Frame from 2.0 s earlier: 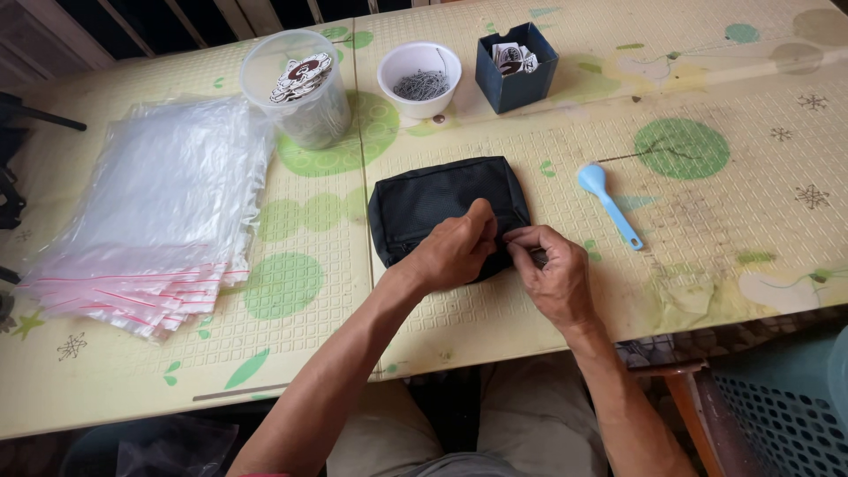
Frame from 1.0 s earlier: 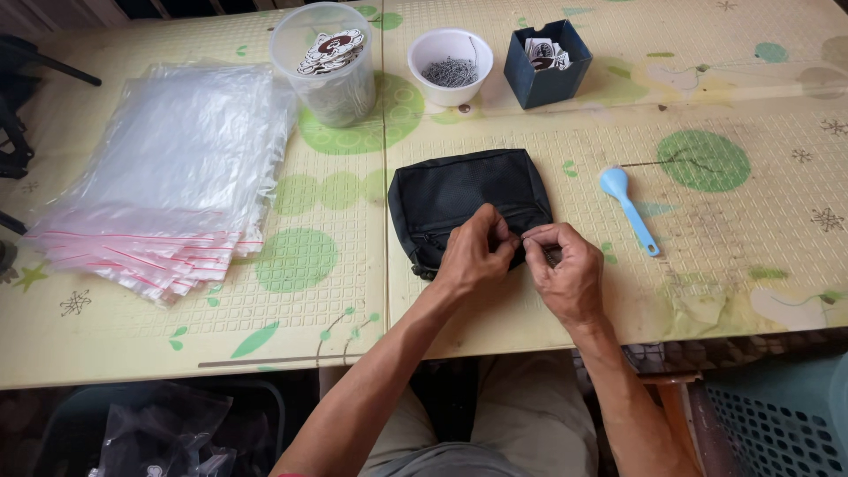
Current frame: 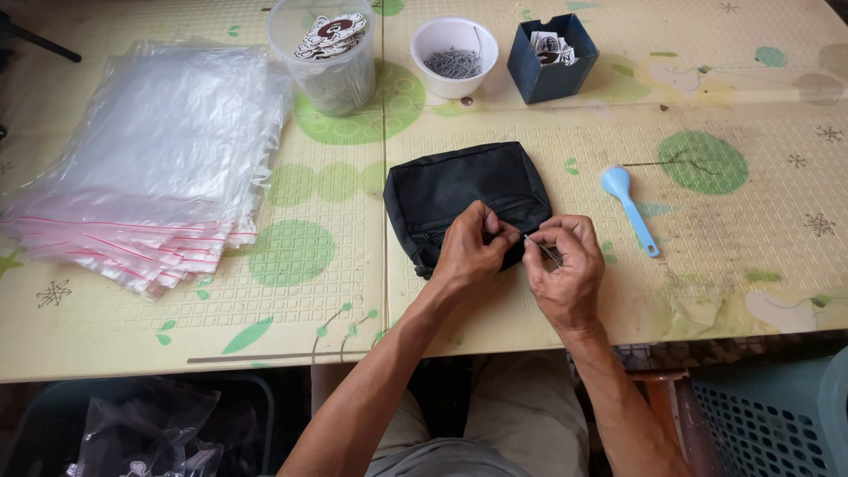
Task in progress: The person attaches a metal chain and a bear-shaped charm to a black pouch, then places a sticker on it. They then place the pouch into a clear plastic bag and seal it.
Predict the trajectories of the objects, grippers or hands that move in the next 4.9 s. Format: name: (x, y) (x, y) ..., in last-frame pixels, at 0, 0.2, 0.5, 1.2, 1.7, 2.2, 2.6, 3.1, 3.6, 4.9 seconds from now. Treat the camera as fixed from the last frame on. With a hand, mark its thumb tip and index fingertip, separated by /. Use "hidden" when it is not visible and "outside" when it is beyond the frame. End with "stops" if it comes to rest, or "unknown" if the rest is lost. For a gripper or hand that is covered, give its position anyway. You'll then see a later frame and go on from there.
left hand: (515, 239)/(499, 231) (515, 241)/(499, 233) (513, 242)/(499, 236) (511, 247)/(499, 240) (511, 250)/(500, 245) (514, 249)/(506, 218) (520, 245)/(519, 212) (523, 248)/(520, 215) (518, 243)/(514, 223) (517, 256)/(517, 232)

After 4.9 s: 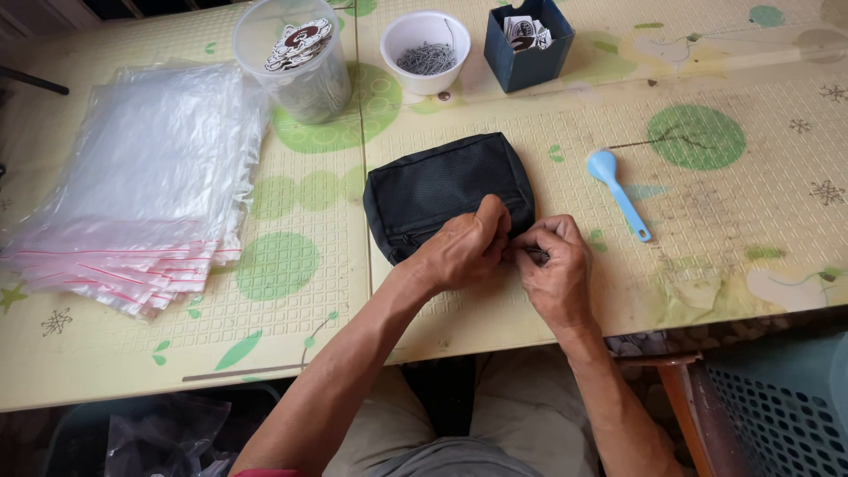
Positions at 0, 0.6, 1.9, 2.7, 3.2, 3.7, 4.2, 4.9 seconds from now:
left hand: (502, 252)/(500, 228) (497, 243)/(496, 227) (501, 248)/(498, 223) (494, 229)/(490, 217) (494, 233)/(490, 221) (490, 232)/(486, 224) (500, 238)/(490, 215) (501, 236)/(488, 220)
right hand: (518, 246)/(516, 245) (512, 246)/(514, 242) (516, 245)/(514, 245) (519, 233)/(510, 227) (508, 242)/(505, 233) (500, 242)/(501, 234) (505, 241)/(499, 237) (524, 238)/(516, 238)

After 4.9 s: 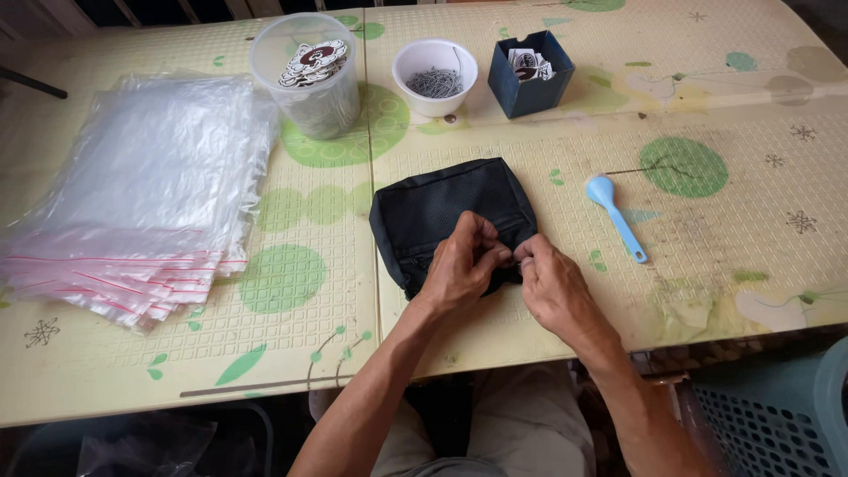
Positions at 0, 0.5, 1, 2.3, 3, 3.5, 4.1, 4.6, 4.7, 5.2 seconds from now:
thin metal ball chain: (514, 258) (511, 261) (511, 259) (509, 255) (504, 253) (491, 259) (485, 249) stops
left hand: (507, 254)/(495, 238) (503, 253)/(491, 238) (504, 257)/(492, 241) (501, 256)/(490, 245) (496, 250)/(484, 238) (474, 245)/(478, 240) (481, 250)/(472, 229) (403, 145)/(397, 135) (342, 89)/(339, 82) (326, 55)/(314, 38)
right hand: (529, 256)/(520, 255) (510, 269)/(512, 262) (523, 270)/(511, 266) (513, 263)/(508, 257) (510, 256)/(506, 260) (502, 259)/(498, 265) (491, 248)/(487, 254) (486, 252)/(484, 260) stops

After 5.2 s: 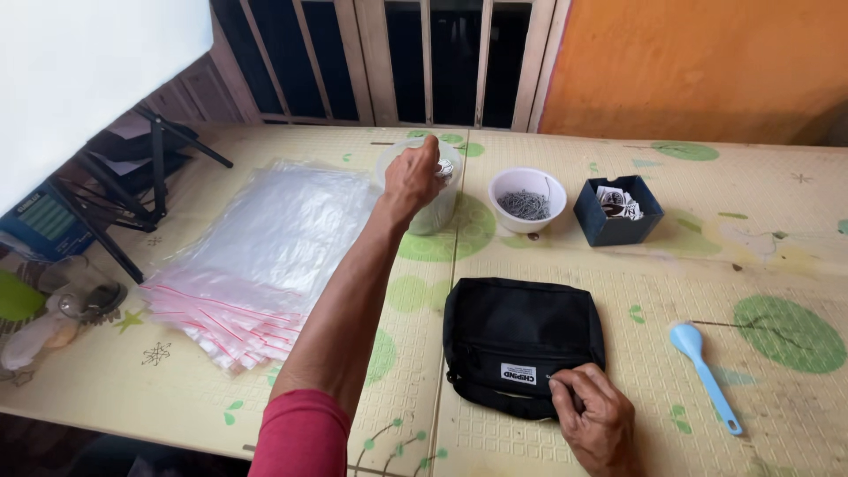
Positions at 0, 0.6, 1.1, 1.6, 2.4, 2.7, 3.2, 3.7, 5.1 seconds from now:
thin metal ball chain: (550, 376) (549, 378) (554, 379) (561, 373) (566, 368) (564, 367) (567, 371) (572, 375) (568, 380)
bear-shaped charm tag: (439, 168) (414, 139) (517, 314) (533, 347) (542, 367) (543, 369) (549, 376) (544, 380) (555, 394)
left hand: (437, 172)/(431, 159) (397, 134)/(397, 135) (506, 329)/(505, 317) (535, 364)/(527, 337) (547, 373)/(543, 376) (547, 372)/(547, 375) (547, 377)/(549, 380) (539, 383)/(557, 377) (552, 381)/(551, 375)
right hand: (557, 382)/(552, 382) (556, 382)/(552, 383) (558, 379)/(556, 382) (566, 376)/(564, 380) (570, 372)/(570, 377) (571, 373)/(569, 376) (570, 373)/(566, 373) (568, 374)/(565, 372) (577, 378)/(569, 373)

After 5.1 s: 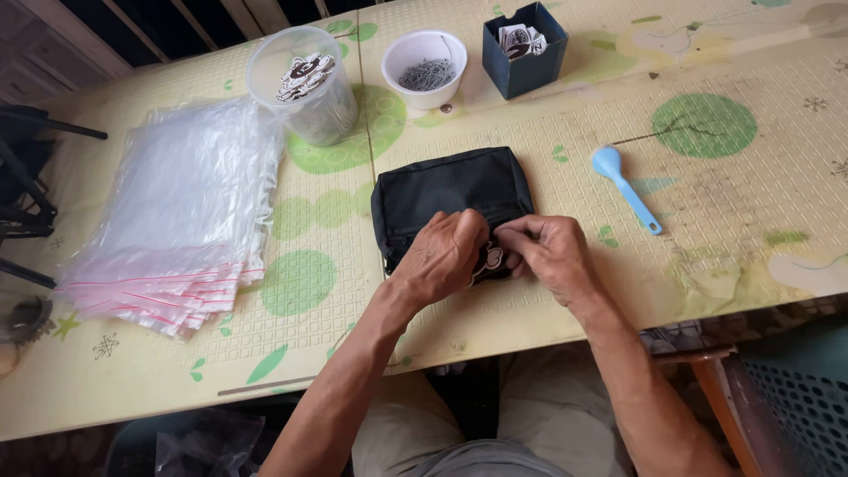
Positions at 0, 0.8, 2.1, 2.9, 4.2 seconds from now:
thin metal ball chain: (494, 238) (507, 242) (513, 253) (512, 253) (508, 245)
bear-shaped charm tag: (485, 256) (487, 238) (493, 247) stops
left hand: (481, 245)/(476, 240) (497, 254)/(506, 234) (502, 239)/(499, 237) stops
right hand: (501, 234)/(494, 232) (510, 241)/(509, 242) (526, 231)/(516, 226) (517, 254)/(508, 250) (514, 244)/(514, 239)

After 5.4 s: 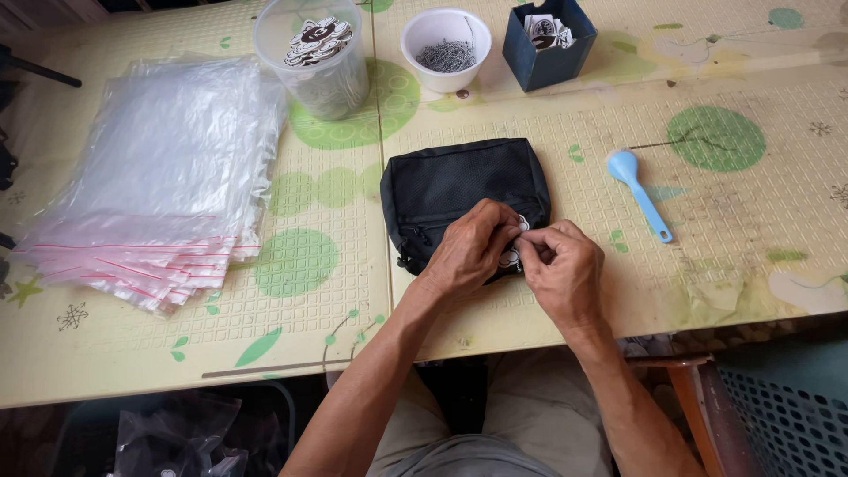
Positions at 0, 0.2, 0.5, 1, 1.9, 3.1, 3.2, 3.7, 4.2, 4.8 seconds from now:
thin metal ball chain: (518, 240) (518, 239) (520, 236) (519, 237) (519, 240) (524, 255) (525, 255) (523, 248) (521, 236) (526, 237)
left hand: (516, 228)/(513, 228) (516, 228)/(512, 228) (517, 229)/(512, 229) (510, 243)/(507, 234) (512, 242)/(514, 237) (507, 234)/(507, 235) (506, 235)/(507, 236) (510, 235)/(505, 232) (513, 242)/(509, 236) (520, 248)/(521, 239)
right hand: (522, 240)/(521, 236) (521, 242)/(520, 235) (523, 240)/(522, 237) (525, 238)/(522, 235) (522, 241)/(519, 238) (536, 266)/(534, 261) (537, 268)/(532, 266) (539, 247)/(537, 251) (521, 239)/(517, 236) (529, 236)/(526, 234)

